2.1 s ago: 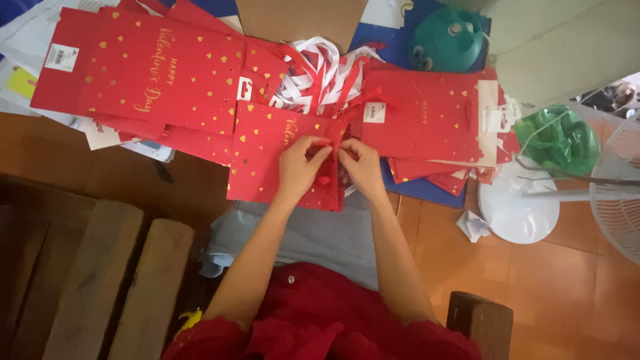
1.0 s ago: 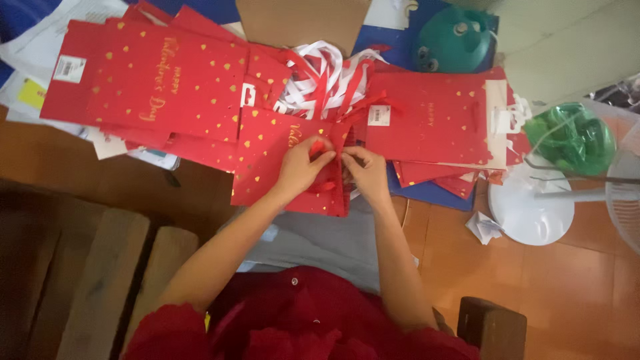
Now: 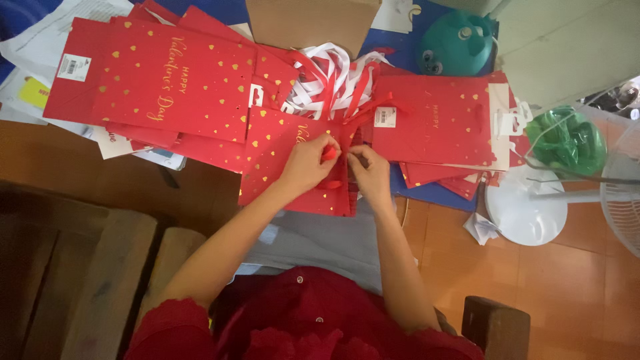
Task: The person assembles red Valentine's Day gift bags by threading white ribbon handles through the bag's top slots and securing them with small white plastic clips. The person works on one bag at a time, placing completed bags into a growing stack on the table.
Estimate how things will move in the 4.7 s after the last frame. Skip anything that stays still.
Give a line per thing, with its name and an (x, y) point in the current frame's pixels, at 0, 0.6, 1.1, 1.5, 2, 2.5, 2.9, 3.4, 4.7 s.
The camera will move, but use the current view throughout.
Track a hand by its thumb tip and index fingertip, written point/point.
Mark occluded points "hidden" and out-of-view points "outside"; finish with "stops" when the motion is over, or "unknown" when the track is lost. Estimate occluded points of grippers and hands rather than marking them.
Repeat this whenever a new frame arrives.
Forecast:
red ribbon handle: (329, 168) (337, 176) (335, 172) (292, 144) (269, 132) (273, 133) (273, 140) (283, 138) (333, 175)
left hand: (337, 154)/(334, 147) (335, 161)/(335, 154) (338, 163)/(335, 154) (345, 165)/(347, 158) (336, 180)/(323, 170) (348, 185)/(327, 178) (337, 182)/(325, 178) (334, 179)/(321, 179) (333, 178)/(321, 176)
right hand: (350, 155)/(349, 153) (351, 157)/(350, 155) (353, 157)/(353, 152) (359, 151)/(355, 142) (352, 161)/(350, 152) (347, 187)/(347, 174) (350, 177)/(351, 173) (344, 182)/(345, 178) (351, 178)/(352, 172)

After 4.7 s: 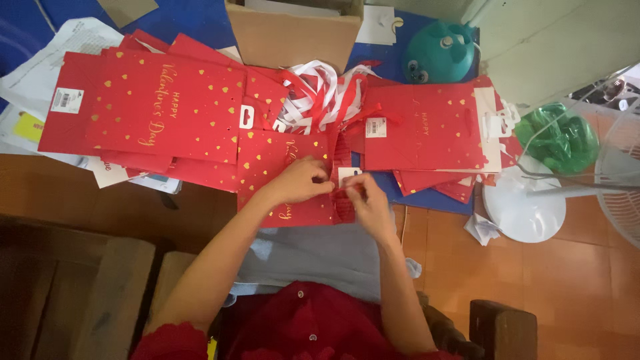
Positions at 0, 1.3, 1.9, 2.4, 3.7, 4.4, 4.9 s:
red ribbon handle: (330, 186) (343, 186) (344, 189) (341, 188) (337, 188) (292, 163) hidden
right hand: (348, 188)/(348, 183) (349, 188)/(351, 177) (341, 194)/(344, 182) (347, 189)/(347, 183) (342, 195)/(340, 188) (369, 166)/(368, 160) (394, 64)/(397, 43)

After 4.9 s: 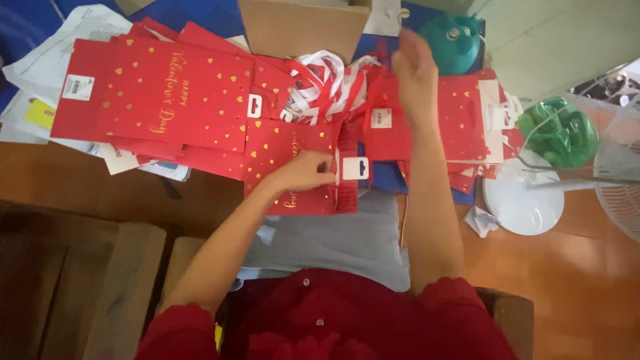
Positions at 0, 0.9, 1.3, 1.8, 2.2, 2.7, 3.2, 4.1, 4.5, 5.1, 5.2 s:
red Valentine's gift bag: (298, 168) (342, 144) (301, 132) (296, 152) (291, 155) (285, 161) (292, 169) (297, 157) (294, 162) (291, 167) (291, 167)
red ribbon handle: (382, 88) (364, 159) (353, 149) (339, 135) (338, 153) (331, 150) (330, 153) (328, 162) (334, 163) (327, 177) (328, 177)
left hand: (333, 180)/(320, 176) (333, 160)/(330, 157) (357, 160)/(358, 154) (340, 155)/(335, 154) (333, 154)/(330, 150) (324, 157)/(322, 156) (320, 156)/(316, 156) (320, 152)/(317, 152) (335, 162)/(330, 153) (331, 164)/(323, 158) (333, 167)/(328, 159)
right hand: (399, 55)/(402, 34) (380, 149)/(386, 158) (364, 159)/(356, 161) (356, 159)/(347, 145) (336, 158)/(338, 140) (330, 164)/(332, 149) (337, 161)/(338, 168) (360, 159)/(359, 142) (343, 164)/(343, 161) (343, 167)/(341, 166) (343, 168)/(341, 168)

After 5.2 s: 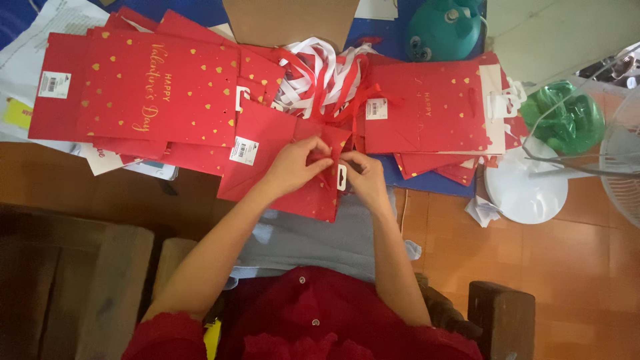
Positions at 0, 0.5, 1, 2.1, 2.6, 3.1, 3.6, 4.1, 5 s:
red Valentine's gift bag: (285, 162) (292, 176) (294, 176) (299, 185) stops
red ribbon handle: (323, 172) (328, 163) (332, 168) (338, 174) (337, 175) (335, 177) (333, 181) (321, 192) (309, 198)
left hand: (328, 161)/(323, 153) (321, 162)/(316, 164) (326, 166)/(323, 165) (334, 173)/(329, 168) (332, 169)/(321, 161) (328, 169)/(320, 164) (328, 171)/(319, 166) (325, 176)/(322, 168) (333, 172)/(327, 168)

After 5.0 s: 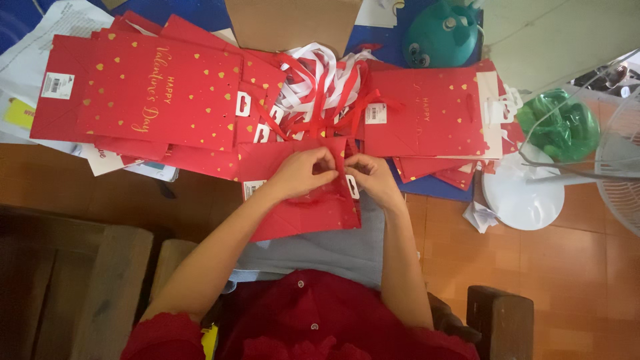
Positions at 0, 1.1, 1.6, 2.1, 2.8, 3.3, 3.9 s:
red Valentine's gift bag: (299, 189) (299, 189) (297, 185) (298, 172) (296, 170) (291, 170) (289, 170)
red ribbon handle: (308, 201) (304, 205) (316, 201) (312, 180) (307, 152) (309, 151) (313, 152)
left hand: (332, 176)/(326, 171) (339, 173)/(330, 168) (328, 163)/(321, 163) (342, 193)/(334, 171) (329, 192)/(322, 183) (325, 191)/(316, 184) (332, 195)/(320, 189)
right hand: (344, 168)/(341, 167) (345, 169)/(343, 167) (349, 164)/(346, 168) (357, 154)/(351, 157) (353, 174)/(346, 164) (335, 203)/(335, 185) (340, 193)/(337, 184)

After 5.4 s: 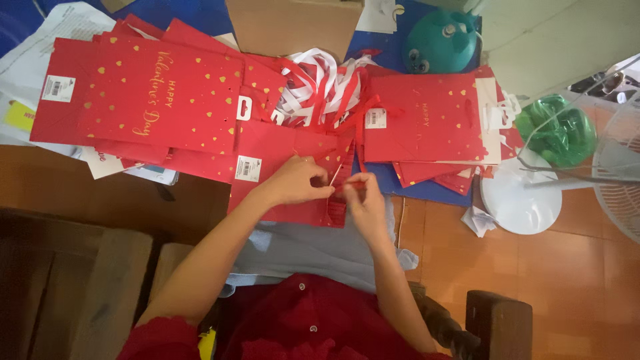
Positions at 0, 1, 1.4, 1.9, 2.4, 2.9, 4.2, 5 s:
red ribbon handle: (345, 187) (362, 187) (366, 184) (360, 180) (375, 187) (374, 191) (375, 191) (381, 192)
right hand: (346, 186)/(350, 181) (333, 197)/(335, 190) (343, 188)/(345, 186) (364, 178)/(363, 177) (343, 188)/(346, 184) (333, 196)/(335, 185) (335, 194)/(337, 185) (348, 184)/(352, 183)

